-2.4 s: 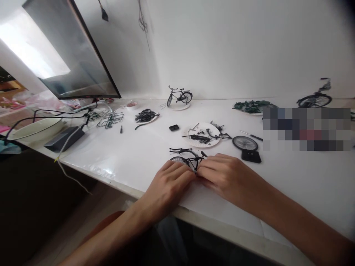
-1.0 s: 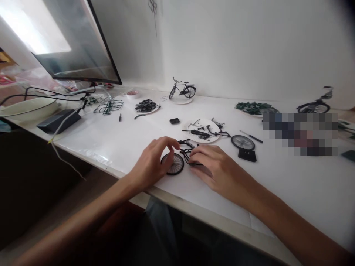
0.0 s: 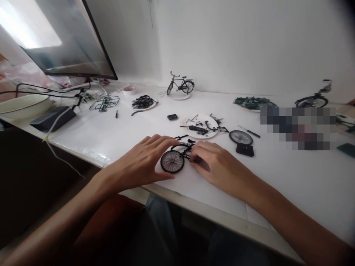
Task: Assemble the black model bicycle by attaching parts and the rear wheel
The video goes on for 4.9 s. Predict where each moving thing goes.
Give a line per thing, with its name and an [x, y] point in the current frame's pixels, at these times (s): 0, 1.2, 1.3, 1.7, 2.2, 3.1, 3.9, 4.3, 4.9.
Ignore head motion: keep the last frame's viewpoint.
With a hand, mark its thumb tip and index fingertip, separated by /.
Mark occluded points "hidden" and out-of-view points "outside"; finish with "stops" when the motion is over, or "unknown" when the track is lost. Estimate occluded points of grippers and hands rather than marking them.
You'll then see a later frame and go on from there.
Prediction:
black spoked model wheel: [172, 161] [177, 161] [177, 161] [180, 160] [180, 158] [177, 159] [178, 159] [176, 159] [174, 158]
left hand: [171, 173]/[180, 145] [173, 169]/[184, 149] [173, 169]/[184, 151] [180, 173]/[185, 153] [180, 171]/[185, 154] [181, 171]/[184, 154] [183, 172]/[183, 156] [183, 171]/[182, 155] [180, 171]/[184, 151]
right hand: [194, 161]/[193, 164] [194, 164]/[190, 166] [194, 164]/[190, 166] [190, 171]/[188, 163] [189, 170]/[188, 160] [186, 165]/[176, 158] [184, 155]/[185, 161] [182, 160]/[183, 168] [187, 163]/[185, 166]

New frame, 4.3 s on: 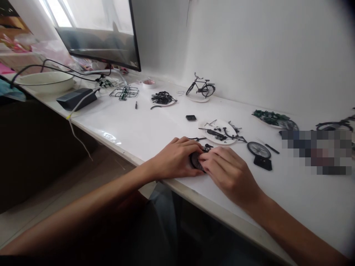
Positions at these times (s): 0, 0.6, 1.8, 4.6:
black spoked model wheel: [198, 160] [197, 158] [198, 158] [209, 156]
left hand: [204, 173]/[204, 157] [202, 172]/[207, 153] [200, 169]/[207, 151] [200, 148]/[204, 148]
right hand: [206, 162]/[206, 170] [211, 166]/[210, 168] [212, 161]/[205, 158] [215, 168]/[209, 157]

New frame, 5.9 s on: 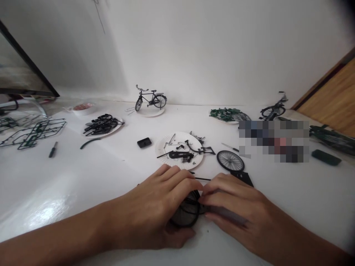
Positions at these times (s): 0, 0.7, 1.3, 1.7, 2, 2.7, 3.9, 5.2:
black model bicycle frame: [200, 189] [199, 189] [198, 197] [193, 201] [189, 204] [184, 204] stops
black spoked model wheel: [185, 209] [185, 200] [181, 232] [177, 250] [177, 250] [172, 245] [167, 231] [164, 224]
left hand: [190, 232]/[206, 194] [192, 219]/[196, 192] [192, 205]/[191, 204] [190, 212]/[189, 211] [183, 215]/[182, 217] outside/[172, 214] [165, 240]/[172, 207] [163, 234]/[165, 216]
right hand: [210, 208]/[200, 207] [213, 209]/[202, 199] [213, 222]/[202, 219] [205, 225]/[197, 225] [202, 230]/[191, 228] [201, 230]/[189, 226] [199, 232]/[183, 225] [201, 232]/[183, 223]

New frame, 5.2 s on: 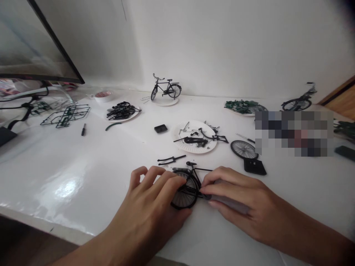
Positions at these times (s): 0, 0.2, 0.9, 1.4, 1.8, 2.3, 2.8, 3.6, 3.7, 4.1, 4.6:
black model bicycle frame: [198, 179] [198, 179] [198, 178] [198, 177] [205, 184] [207, 190] [204, 186] [200, 179] stops
black spoked model wheel: [184, 191] [184, 190] [185, 189] [187, 191] [191, 195] [191, 195] [191, 195] [188, 196] [188, 193] [188, 190] [187, 189]
left hand: [183, 199]/[186, 185] [183, 197]/[187, 184] [185, 197]/[188, 185] [187, 207]/[190, 188] [197, 177]/[206, 185] [191, 178]/[210, 188] [191, 172]/[201, 183] [190, 204]/[194, 180] [189, 202]/[192, 179] [193, 198]/[191, 177] [195, 207]/[188, 183]
right hand: [215, 201]/[200, 193] [215, 202]/[200, 193] [216, 202]/[200, 194] [211, 203]/[202, 187] [213, 201]/[206, 183] [215, 199]/[219, 192] [214, 201]/[218, 193] [213, 202]/[211, 197] [213, 203]/[213, 201] [216, 208]/[212, 204] [216, 206]/[210, 199]

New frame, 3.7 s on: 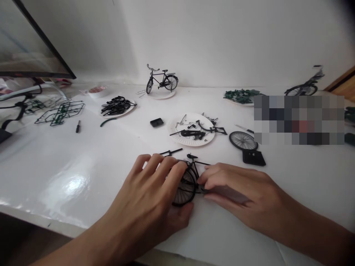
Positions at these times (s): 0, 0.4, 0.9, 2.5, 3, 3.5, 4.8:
left hand: [184, 195]/[187, 172] [188, 191]/[186, 170] [190, 200]/[183, 176] [176, 183]/[177, 170] [147, 182]/[164, 186] [152, 184]/[165, 184] [179, 207]/[180, 180]
right hand: [208, 195]/[207, 193] [211, 200]/[206, 196] [211, 198]/[205, 191] [230, 212]/[219, 201] unknown

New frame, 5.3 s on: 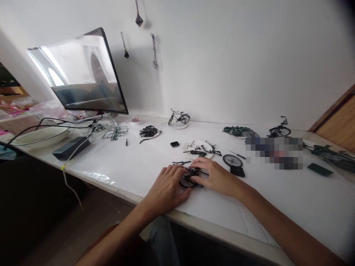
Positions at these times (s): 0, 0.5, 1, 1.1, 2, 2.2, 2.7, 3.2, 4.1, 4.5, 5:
black model chain guard: [199, 153] [199, 153] [199, 153] [199, 153] [199, 153] [199, 153] [199, 153] [199, 153] [199, 153] [196, 152] [197, 142]
left hand: [189, 190]/[191, 175] [188, 188]/[190, 175] [188, 188]/[190, 174] [188, 188]/[190, 174] [169, 172]/[176, 166] [177, 180]/[187, 175] [181, 189]/[194, 181] [182, 191]/[195, 180] [184, 192]/[198, 178] [183, 189]/[195, 175] [182, 188]/[193, 175]
right hand: [192, 178]/[187, 168] [193, 178]/[188, 167] [193, 177]/[188, 166] [193, 177]/[188, 166] [193, 178]/[189, 164] [194, 178]/[189, 164] [194, 178]/[189, 165] [203, 158]/[199, 159] [201, 179]/[203, 179] [197, 154]/[196, 151] [198, 146]/[193, 145]

